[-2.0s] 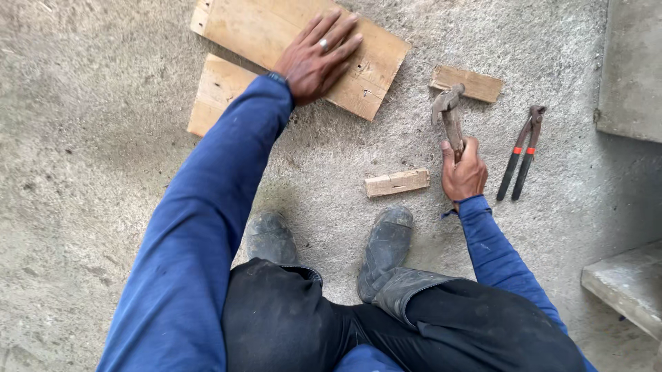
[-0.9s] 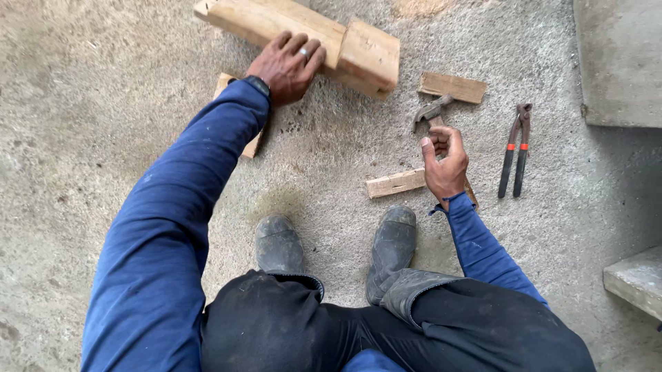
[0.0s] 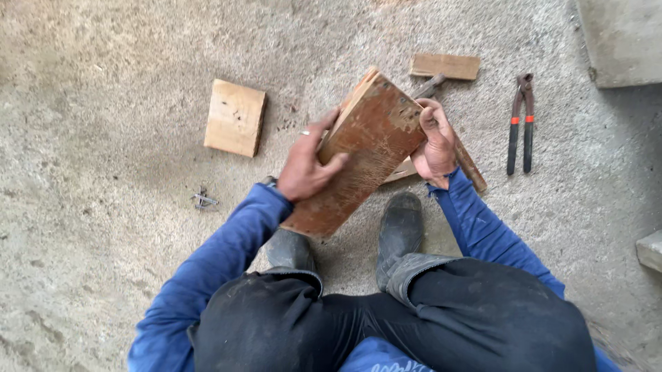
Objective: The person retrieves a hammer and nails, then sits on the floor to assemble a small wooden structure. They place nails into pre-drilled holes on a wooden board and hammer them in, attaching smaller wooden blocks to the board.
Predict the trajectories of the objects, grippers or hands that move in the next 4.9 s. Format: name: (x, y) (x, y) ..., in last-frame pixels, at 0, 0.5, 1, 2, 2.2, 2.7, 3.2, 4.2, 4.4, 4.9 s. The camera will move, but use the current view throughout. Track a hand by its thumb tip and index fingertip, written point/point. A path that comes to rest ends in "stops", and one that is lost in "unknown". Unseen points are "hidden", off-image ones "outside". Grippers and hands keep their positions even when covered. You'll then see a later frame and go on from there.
reddish-brown wooden board: (354, 155) (359, 188) (353, 197) (360, 203) (358, 195) (332, 176) (327, 176) (323, 139) stops
claw hammer: (456, 145) (456, 145) (456, 145) (456, 145) (456, 145) (456, 145) (439, 124) (444, 90) (453, 97) (456, 123)
left hand: (339, 154)/(331, 110) (338, 154)/(337, 148) (332, 154)/(339, 160) (336, 167)/(336, 164) (334, 156)/(332, 154) (309, 143)/(301, 140) (294, 132)/(303, 151) (297, 92)/(293, 109) (299, 92)/(289, 96) (217, 187)/(211, 187)
right hand: (430, 112)/(419, 101) (445, 113)/(378, 103) (437, 136)/(366, 107) (445, 132)/(372, 114) (438, 116)/(373, 106) (433, 135)/(455, 119) (434, 156)/(419, 167) (438, 120)/(440, 128) (449, 113)/(454, 126) (463, 136)/(456, 153)

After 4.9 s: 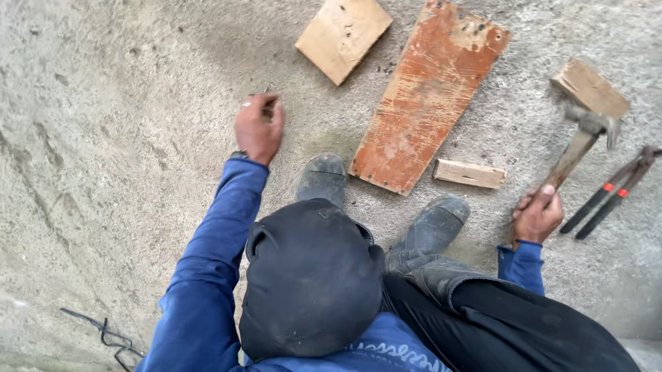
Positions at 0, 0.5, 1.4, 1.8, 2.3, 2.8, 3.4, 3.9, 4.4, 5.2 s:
claw hammer: (567, 165) (554, 174) (548, 174) (549, 177) (547, 177) (551, 176) (507, 123) (499, 110) (522, 117) (499, 115)
metal nail: hidden (257, 117) (298, 111) (455, 31) (457, 38) (466, 37) (472, 45) stops
left hand: (283, 100)/(277, 96) (267, 108)/(259, 107) (303, 90)/(296, 81) (456, 42)/(456, 32) (460, 44)/(462, 35) (465, 46)/(464, 39) (465, 49)/(467, 41) (468, 53)/(467, 47) (467, 57)/(474, 27) (452, 77)/(457, 14)
right hand: (553, 177)/(532, 188) (547, 182)/(521, 192) (538, 187)/(512, 196) (540, 186)/(513, 197) (539, 190)/(512, 200) (534, 193)/(515, 200) (489, 157)/(488, 160) (493, 149)/(494, 150) (496, 151)/(498, 155) (485, 145)/(487, 150)

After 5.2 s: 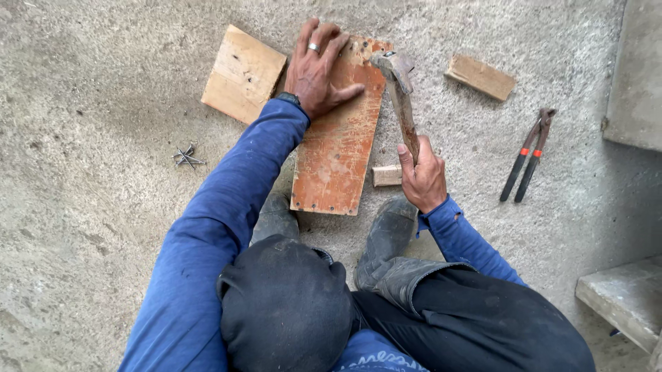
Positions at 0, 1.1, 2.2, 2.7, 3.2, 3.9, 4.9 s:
claw hammer: (404, 116) (412, 108) (413, 104) (437, 107) (398, 107) (446, 112) (449, 142)
left hand: (359, 89)/(344, 35) (362, 92)/(346, 35) (366, 95)/(351, 30) (363, 92)/(349, 33) (366, 91)/(350, 30) (362, 93)/(348, 35) (350, 73)/(332, 38)
right hand: (402, 144)/(408, 147) (413, 145)/(416, 140) (412, 134)/(417, 134) (422, 133)/(425, 138) (410, 143)/(416, 141) (433, 136)/(440, 143) (488, 115)/(505, 96)

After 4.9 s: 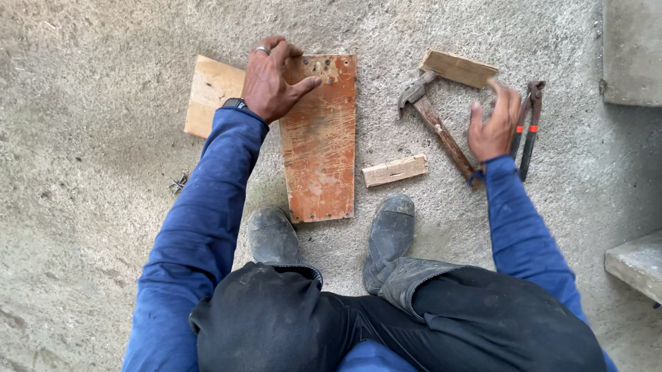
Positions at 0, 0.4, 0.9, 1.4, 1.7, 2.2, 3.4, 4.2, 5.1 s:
reddish-brown wooden board: (319, 139) (315, 146) (330, 162) (341, 180) (341, 178) (346, 184) (349, 193) (350, 196) (333, 154)
short wooden block: (459, 69) (458, 73) (451, 61) (359, 116) (348, 113) (353, 117) (358, 136) (360, 139) (338, 79)
metal nail: (328, 79) (325, 85) (353, 140) (365, 172) (363, 168) (368, 175) (371, 193) (372, 196) (354, 122)
left hand: (323, 79)/(299, 48) (289, 80)/(274, 62) (298, 134)/(294, 102) (312, 176)/(296, 127) (315, 166)/(292, 109) (318, 166)/(291, 110) (320, 193)/(294, 131) (322, 197)/(295, 135) (310, 99)/(286, 61)
right hand: (474, 97)/(488, 75) (464, 95)/(480, 66) (492, 71)/(459, 75) (407, 116)/(390, 118) (407, 105)/(374, 119) (413, 112)/(377, 120) (419, 132)/(378, 140) (416, 158)/(387, 124) (370, 126)/(373, 82)

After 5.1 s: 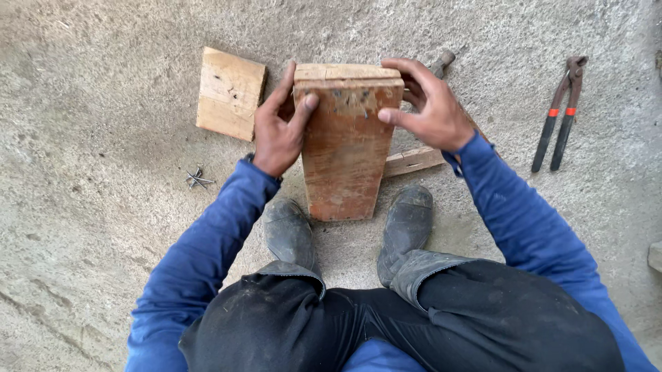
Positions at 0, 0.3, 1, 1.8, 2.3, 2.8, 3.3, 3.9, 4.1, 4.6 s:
reddish-brown wooden board: (344, 147) (342, 136) (345, 140) (350, 133) stops
claw hammer: (443, 66) (443, 66) (464, 95) (436, 96) (465, 117) (403, 102) (447, 86) (426, 87) (408, 84) (401, 99)
short wooden block: (346, 68) (340, 53) hidden hidden hidden hidden hidden hidden hidden hidden
metal nail: (365, 114) (359, 82) (356, 73) (356, 73) (356, 73) hidden hidden hidden hidden hidden
left hand: (318, 90)/(293, 48) (326, 53)/(295, 25) (333, 107)/(320, 115) (335, 108)/(325, 115) (334, 111)/(323, 123) (337, 110)/(324, 119) (332, 107)/(321, 116) stops
right hand: (383, 117)/(387, 67) (372, 89)/(383, 47) (469, 109)/(479, 107) (433, 120)/(435, 117) (430, 119)/(438, 110) (410, 123)/(424, 111) (425, 115)/(434, 107) (417, 107)/(431, 105) (414, 107)/(428, 110) (405, 115)/(420, 114)

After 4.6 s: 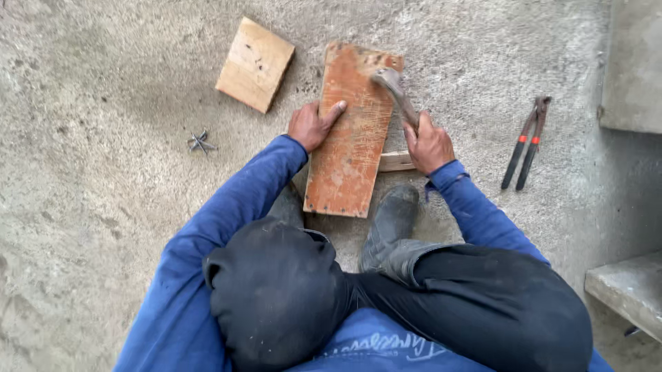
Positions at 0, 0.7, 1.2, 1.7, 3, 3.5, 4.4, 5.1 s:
reddish-brown wooden board: (352, 131) (352, 131) (356, 127) (367, 170) (345, 147) (341, 151) (313, 122) (336, 133)
claw hammer: (404, 106) (448, 97) (470, 93) (468, 108) (468, 108) (468, 108) hidden hidden
short wooden block: hidden hidden (370, 43) (403, 110) (405, 84) (397, 85) (383, 23) (408, 43)
left hand: (345, 103)/(329, 112) (350, 103)/(330, 113) (344, 119)/(330, 114) (327, 179)/(299, 158) (314, 103)/(320, 123) (312, 107)/(318, 131) (349, 82)/(359, 104) (373, 89)/(386, 114)
right hand: (406, 122)/(417, 125) (425, 110)/(437, 112) (463, 103)/(473, 112) (483, 100)/(426, 101) (432, 95)/(394, 99) (424, 98)/(393, 108) (394, 83)/outside (415, 76)/outside

